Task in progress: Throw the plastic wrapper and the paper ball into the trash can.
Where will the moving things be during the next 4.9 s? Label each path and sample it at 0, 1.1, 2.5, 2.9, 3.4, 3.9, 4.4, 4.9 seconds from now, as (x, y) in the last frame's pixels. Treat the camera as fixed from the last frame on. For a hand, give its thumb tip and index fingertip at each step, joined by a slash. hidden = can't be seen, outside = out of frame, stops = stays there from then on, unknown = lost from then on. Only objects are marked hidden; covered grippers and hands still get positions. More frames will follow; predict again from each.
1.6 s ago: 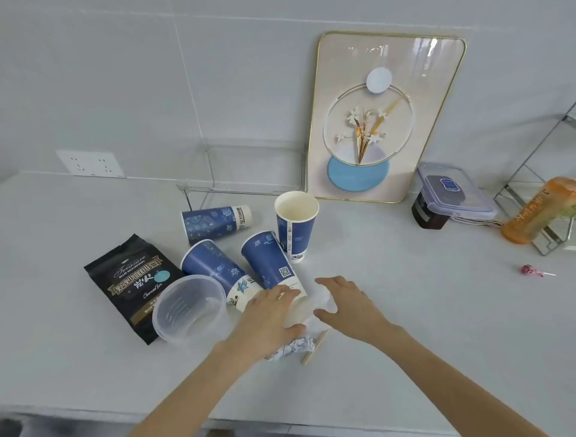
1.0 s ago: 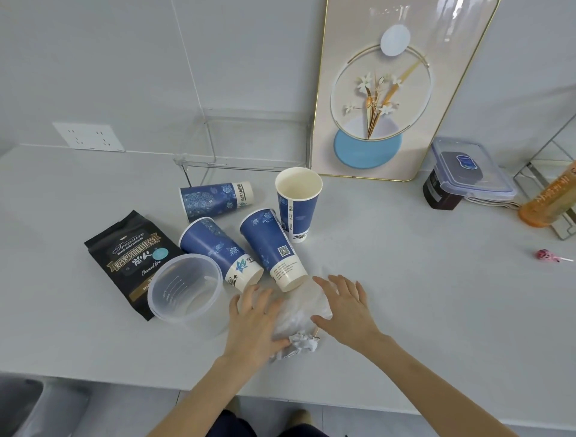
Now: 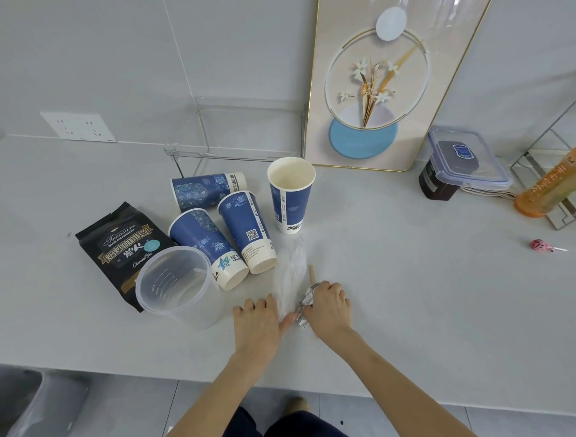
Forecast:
clear plastic wrapper: (289, 278) (284, 290) outside outside outside outside outside outside
crumpled paper ball with wooden stick: (307, 305) (333, 309) outside outside outside outside outside outside
left hand: (292, 308)/(268, 301) (293, 301)/(269, 286) outside outside outside outside outside outside
right hand: (314, 300)/(322, 289) (338, 300)/(337, 288) outside outside outside outside outside outside

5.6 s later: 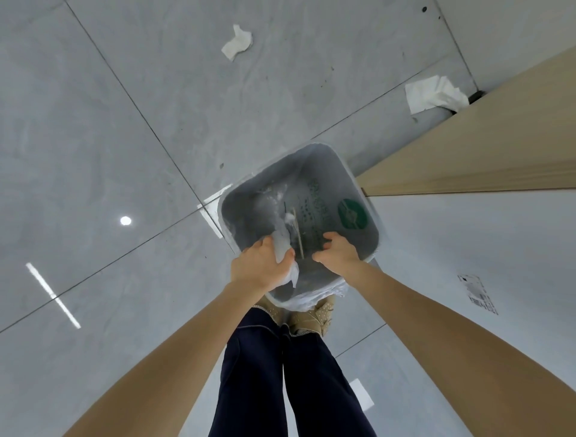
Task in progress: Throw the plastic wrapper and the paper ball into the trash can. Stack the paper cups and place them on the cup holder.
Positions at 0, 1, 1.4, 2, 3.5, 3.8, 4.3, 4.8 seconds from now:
clear plastic wrapper: (281, 239) (301, 255) (301, 255) (301, 255) hidden hidden hidden hidden

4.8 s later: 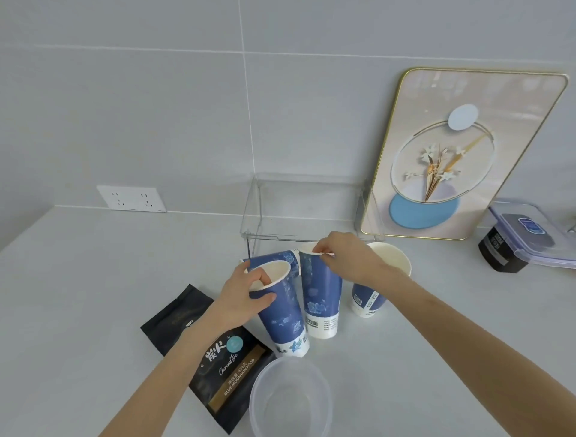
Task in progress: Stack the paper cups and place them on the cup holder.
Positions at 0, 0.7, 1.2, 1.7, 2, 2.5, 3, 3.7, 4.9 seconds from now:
blue paper cup with star logo: (281, 308) (270, 304) (270, 313) (269, 312) (268, 265) (264, 159) (262, 154) (266, 160) (265, 164)
blue paper cup: (320, 290) (268, 229) (268, 282) (270, 280) (271, 224) (266, 114) (264, 124) (266, 131) (265, 130)
left hand: (273, 290)/(270, 281) (273, 304)/(251, 251) (274, 307)/(246, 252) (263, 307)/(251, 277) (260, 259)/(249, 233) (254, 148)/(241, 128) (258, 148)/(245, 132) (261, 163)/(250, 145) (258, 261)/(250, 243)
right hand: (325, 250)/(312, 246) (289, 214)/(278, 211) (293, 291)/(278, 274) (284, 301)/(286, 276) (283, 258)/(288, 230) (277, 148)/(285, 126) (272, 149)/(280, 135) (278, 159)/(284, 140) (353, 261)/(366, 245)

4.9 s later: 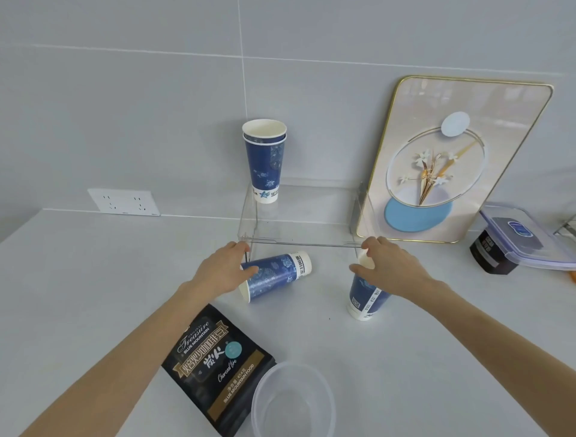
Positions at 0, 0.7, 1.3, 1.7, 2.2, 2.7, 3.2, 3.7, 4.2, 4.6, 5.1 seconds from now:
blue paper cup: (275, 274) (275, 278) (271, 286) (268, 282) (272, 299) (272, 300) (276, 290) (298, 216) (307, 180) (307, 168) (307, 167)
blue paper cup: (369, 290) (360, 281) (327, 242) (303, 186) (275, 251) (271, 266) (281, 255) (301, 173) (310, 147) (310, 140) (309, 135)
left hand: (257, 265)/(249, 247) (253, 289)/(246, 293) (251, 270)/(254, 262) (258, 279)/(258, 273) (266, 286)/(250, 253) (266, 286)/(247, 253) (271, 277)/(256, 250) (288, 197)/(274, 176) (303, 172)/(288, 156) (305, 173)/(292, 149) (300, 177)/(287, 148)
right hand: (353, 264)/(364, 249) (355, 274)/(353, 269) (343, 227)/(333, 213) (329, 183)/(321, 172) (296, 263)/(286, 261) (288, 273)/(281, 243) (294, 281)/(295, 261) (311, 202)/(316, 184) (320, 168)/(325, 155) (315, 164)/(322, 152) (318, 174)/(325, 151)

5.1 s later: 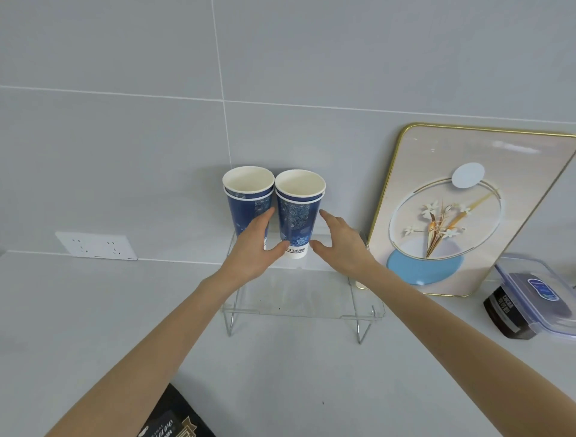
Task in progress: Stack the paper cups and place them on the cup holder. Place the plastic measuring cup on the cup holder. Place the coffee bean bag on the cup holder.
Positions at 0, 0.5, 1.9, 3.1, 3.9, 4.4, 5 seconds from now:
clear plastic measuring cup: outside outside outside (259, 317) (245, 254) stops
black coffee bean bag: (178, 417) (178, 417) (178, 417) (178, 417) (178, 417) (178, 417) outside
left hand: (288, 240)/(274, 204) (263, 319)/(256, 265) (270, 432)/(273, 420) (220, 272)/(234, 276) (220, 233)/(222, 226) (193, 284)/(187, 265) outside
right hand: (310, 236)/(318, 205) (292, 313)/(287, 269) (290, 434)/(293, 433) (270, 344)/(287, 286) (254, 272)/(273, 236) (263, 300)/(273, 274) (187, 426)/(199, 403)

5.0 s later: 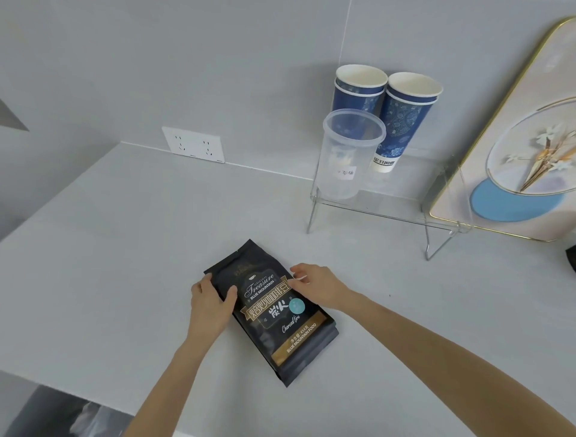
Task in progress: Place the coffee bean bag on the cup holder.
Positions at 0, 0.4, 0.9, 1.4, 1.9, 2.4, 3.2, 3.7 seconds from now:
black coffee bean bag: (272, 308) (272, 308) (298, 310) (356, 257) (357, 267) (403, 217) (458, 124) (448, 127)
left hand: (235, 287)/(211, 274) (240, 293)/(231, 294) (274, 284)/(266, 271) (332, 264)/(338, 244) (345, 303)/(330, 267) (385, 258)/(374, 231) (437, 157)/(421, 139) (430, 155)/(419, 135)
right hand: (286, 279)/(290, 270) (285, 283)/(287, 278) (323, 291)/(327, 290) (394, 277)/(408, 287) (388, 302)/(394, 294) (442, 257)/(454, 255) (491, 152)/(504, 148) (483, 145)/(485, 141)

